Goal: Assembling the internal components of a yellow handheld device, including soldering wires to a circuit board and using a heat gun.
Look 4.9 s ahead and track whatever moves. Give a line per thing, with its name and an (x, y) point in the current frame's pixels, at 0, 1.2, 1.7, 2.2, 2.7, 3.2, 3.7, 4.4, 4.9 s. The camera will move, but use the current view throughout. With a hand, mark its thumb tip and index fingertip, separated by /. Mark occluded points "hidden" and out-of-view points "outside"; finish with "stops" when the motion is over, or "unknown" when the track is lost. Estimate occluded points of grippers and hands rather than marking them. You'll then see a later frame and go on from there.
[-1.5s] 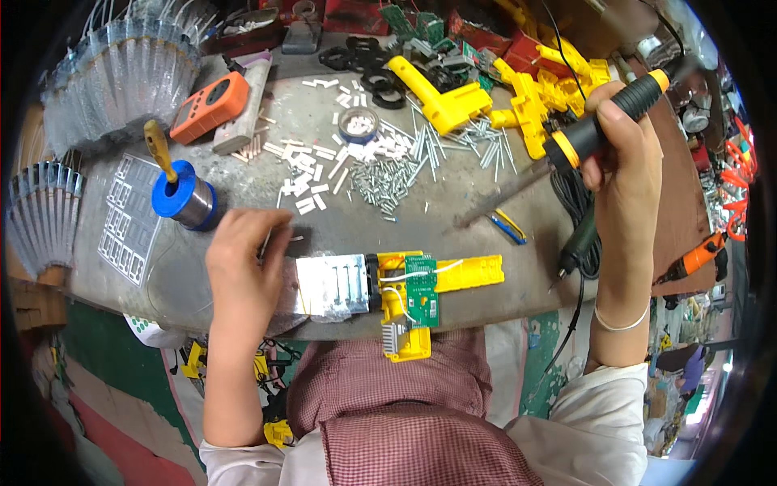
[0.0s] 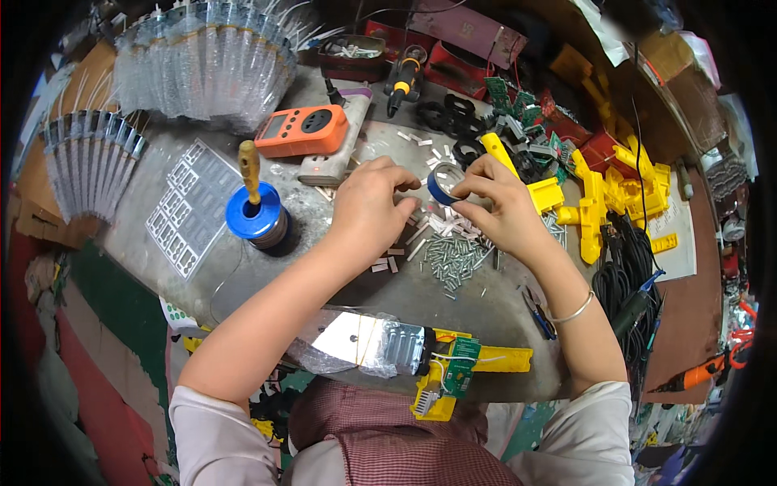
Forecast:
blue tape roll: (447, 183) (454, 197) (450, 220) (454, 218) (462, 229) (426, 180) (418, 182) stops
blue and yellow snips: (538, 316) (538, 316) (538, 316) hidden hidden hidden (544, 308) (395, 180) (400, 173)
left hand: (410, 199)/(410, 184) (409, 218)/(411, 203) (412, 243)/(412, 232) (404, 242)/(404, 220) (415, 309)/(417, 298) (388, 188)/(387, 184) (375, 197)/(372, 188) (367, 192)/(366, 185) (364, 188)/(361, 183)
right hand: (458, 212)/(456, 194) (464, 235)/(466, 213) (462, 254)/(465, 235) (462, 255)/(462, 238) (454, 262)/(467, 242) (442, 198)/(433, 178) (541, 319)/(547, 290) (404, 193)/(417, 173) (414, 187)/(426, 170)

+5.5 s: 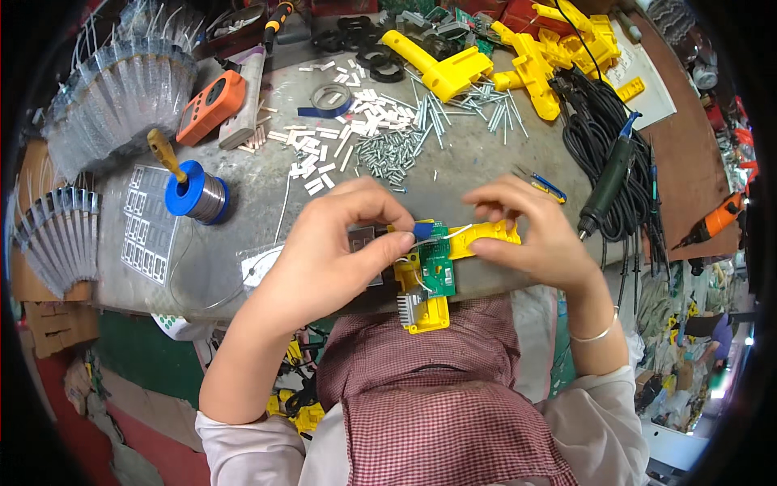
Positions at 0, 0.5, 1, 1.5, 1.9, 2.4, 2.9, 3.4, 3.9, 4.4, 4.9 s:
black and yellow soldering iron: (278, 18) (278, 18) (278, 18) (278, 18) (278, 18) (278, 18) (278, 18) (278, 18) (278, 18) (283, 30) (578, 73)
small piece of blue tape: (422, 230) (436, 222) (443, 223) (447, 216) (448, 233) (452, 233) (447, 232) (442, 231) stops
left hand: (407, 245)/(397, 234) (425, 230)/(414, 225) (434, 234)/(420, 227) (428, 236)/(437, 224) (434, 240)/(429, 231) (446, 244)/(441, 225) (445, 238)/(443, 228) (437, 237)/(443, 229) (344, 210)/(331, 181) (280, 269)/(274, 256) (370, 231)/(380, 218)
right hand: (481, 226)/(478, 198) (454, 221)/(456, 219) (454, 224)/(455, 224) (453, 223)/(455, 229) (471, 230)/(476, 225) (473, 232)/(477, 226) (476, 239)/(474, 227) (473, 222)/(480, 216) (497, 109)/(499, 100) (296, 47)/(276, 16) (598, 24)/outside

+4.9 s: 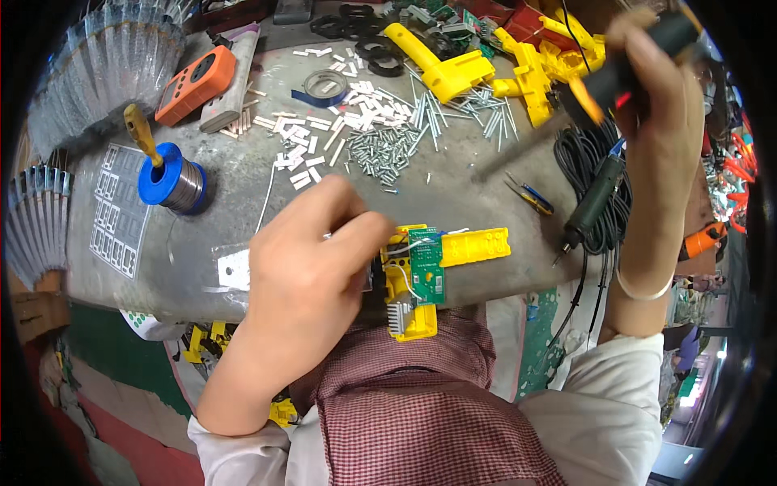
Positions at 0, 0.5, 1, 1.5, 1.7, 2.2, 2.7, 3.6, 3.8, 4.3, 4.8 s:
black and yellow soldering iron: (597, 95) (601, 168) (596, 160) (599, 162) (599, 160) (614, 155) (600, 201) (510, 181) stops
thin solder wire strand: hidden (256, 249) (251, 244) (255, 242) (256, 242) (225, 278) (202, 305) stops
left hand: (360, 233)/(374, 221) (408, 204)/(412, 197) (414, 208)/(421, 200) (413, 217)/(425, 208) (414, 216)/(426, 207) (263, 212)/(261, 194) (413, 279)/(421, 270) (411, 287)/(416, 280) (413, 291)/(420, 282) stops
right hand: (624, 52)/(620, 17) (617, 107)/(602, 111) (610, 106)/(599, 112) (612, 108)/(599, 114) (618, 107)/(601, 115) (631, 100)/(608, 100) (617, 133)/(599, 140) (508, 130)/(512, 156) (505, 130)/(510, 158) (503, 133)/(510, 163) (505, 129)/(515, 168)

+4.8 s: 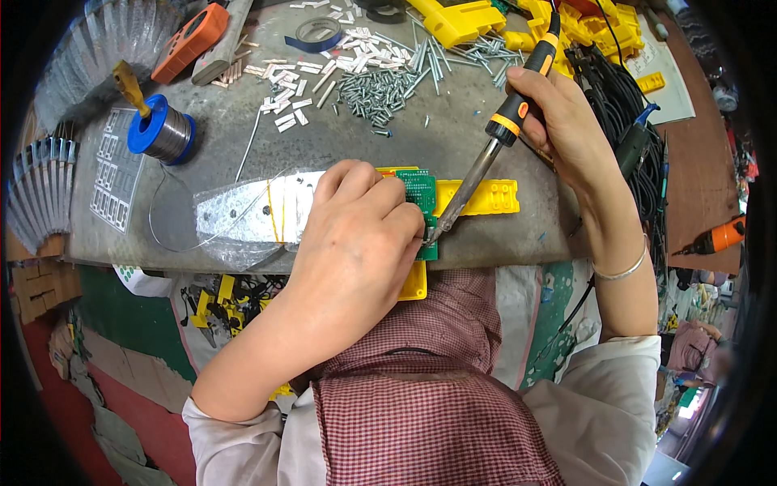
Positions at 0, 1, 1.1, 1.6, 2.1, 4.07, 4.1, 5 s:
black and yellow soldering iron: (510, 117) (504, 113) (504, 113) (512, 113) (535, 110) outside stops
dark green electric screwdriver: (630, 151) (630, 151) (630, 151) (630, 151) (630, 151) (632, 143) (639, 135) hidden
left hand: (408, 243)/(410, 234) (409, 242)/(411, 232) (409, 242)/(411, 232) (409, 244)/(415, 234) (408, 246)/(413, 236) (382, 272)/(402, 230) (377, 274)/(396, 234) (513, 358)/(528, 327)
right hand: (511, 68)/(524, 113) (499, 65)/(517, 107) (498, 63)/(518, 107) (511, 62)/(526, 102) (538, 59)/(546, 98) (603, 152)/(638, 126) (609, 149)/(641, 119) (628, 163)/(629, 149)

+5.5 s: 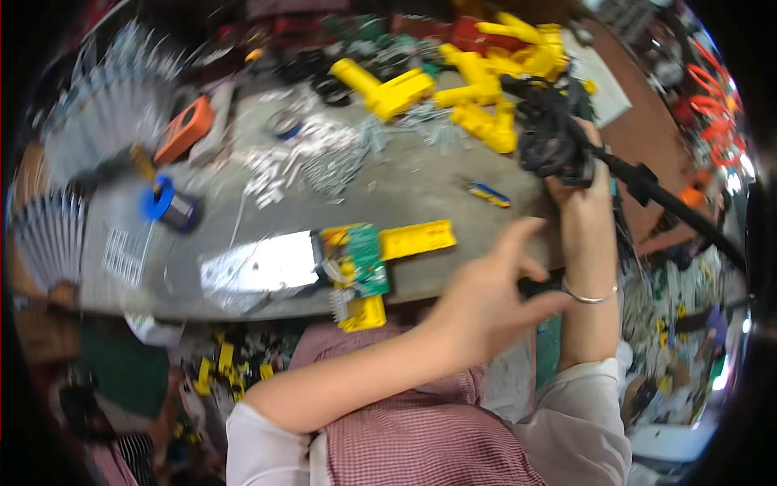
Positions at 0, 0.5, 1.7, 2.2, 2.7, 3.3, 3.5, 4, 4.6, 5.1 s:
blue and yellow snips: (487, 193) (487, 193) (487, 193) (487, 193) (499, 187) (475, 184) (476, 184) (468, 184) (490, 179) (523, 174)
bundled black power cord: (556, 136) (522, 88) (442, 87) (438, 86) (438, 82) (438, 79) (439, 79) (440, 80) (435, 83) (422, 79)
left hand: (551, 307)/(528, 224) (432, 204)/(496, 179) (448, 210)/(448, 201) (453, 191)/(442, 195) (464, 179)/(459, 187) (462, 178)/(458, 180) (460, 179)/(458, 175) (455, 173)/(447, 175) (441, 180)/(436, 177) (339, 229)/(354, 198)
right hand: (569, 147)/(563, 130) (543, 77)/(538, 81) (473, 216)/(467, 216) (536, 228)/(528, 210) (492, 193)/(482, 204) (486, 184)/(470, 221) (487, 184)/(476, 220) (479, 183)/(468, 220) (496, 172)/(485, 202) (488, 205)/(489, 184)

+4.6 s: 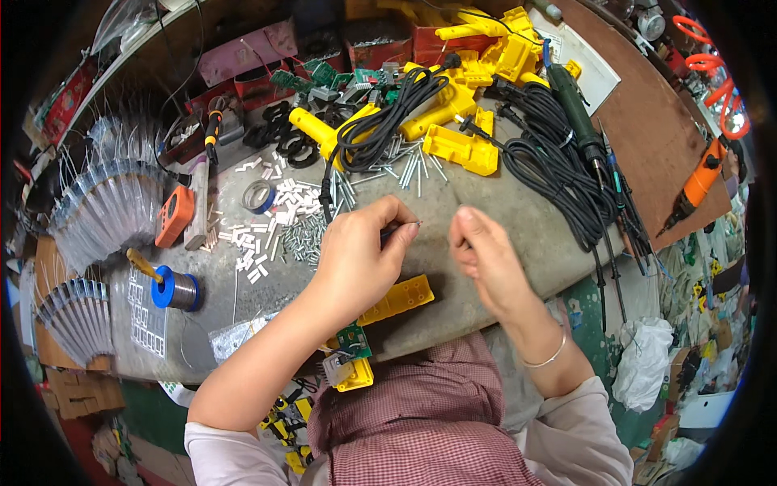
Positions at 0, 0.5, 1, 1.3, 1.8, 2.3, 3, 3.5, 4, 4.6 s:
black and yellow soldering iron: (214, 129) (214, 129) (214, 129) (214, 129) (229, 122) (345, 172) (330, 198) (327, 199) (328, 199) (345, 182)
blue and yellow snips: (463, 211) (506, 188) (506, 188) (506, 188) (506, 188) (506, 188) hidden hidden hidden hidden
thin solder wire strand: hidden hidden hidden hidden (264, 283) (178, 338) (189, 343) (193, 342) (200, 345) (185, 347)
bundled black power cord: (382, 124) (357, 135) (331, 148) stops
left hand: (406, 230)/(402, 226) (314, 299)/(317, 272) (250, 352)/(234, 332) (255, 333)/(244, 328) (248, 312)/(251, 289) (269, 304)/(269, 292) (279, 306)/(278, 294) (280, 307)/(280, 295) (285, 308)/(287, 296) (272, 316)/(270, 303)
right hand: (463, 207)/(458, 240) (466, 238)/(463, 216) (413, 219)/(404, 202) (349, 176)/(343, 164) (230, 119)/(225, 110) (357, 116)/(365, 142) (341, 149)/(355, 165) (337, 153)/(352, 163) (340, 152)/(351, 162) (353, 135)/(366, 147)

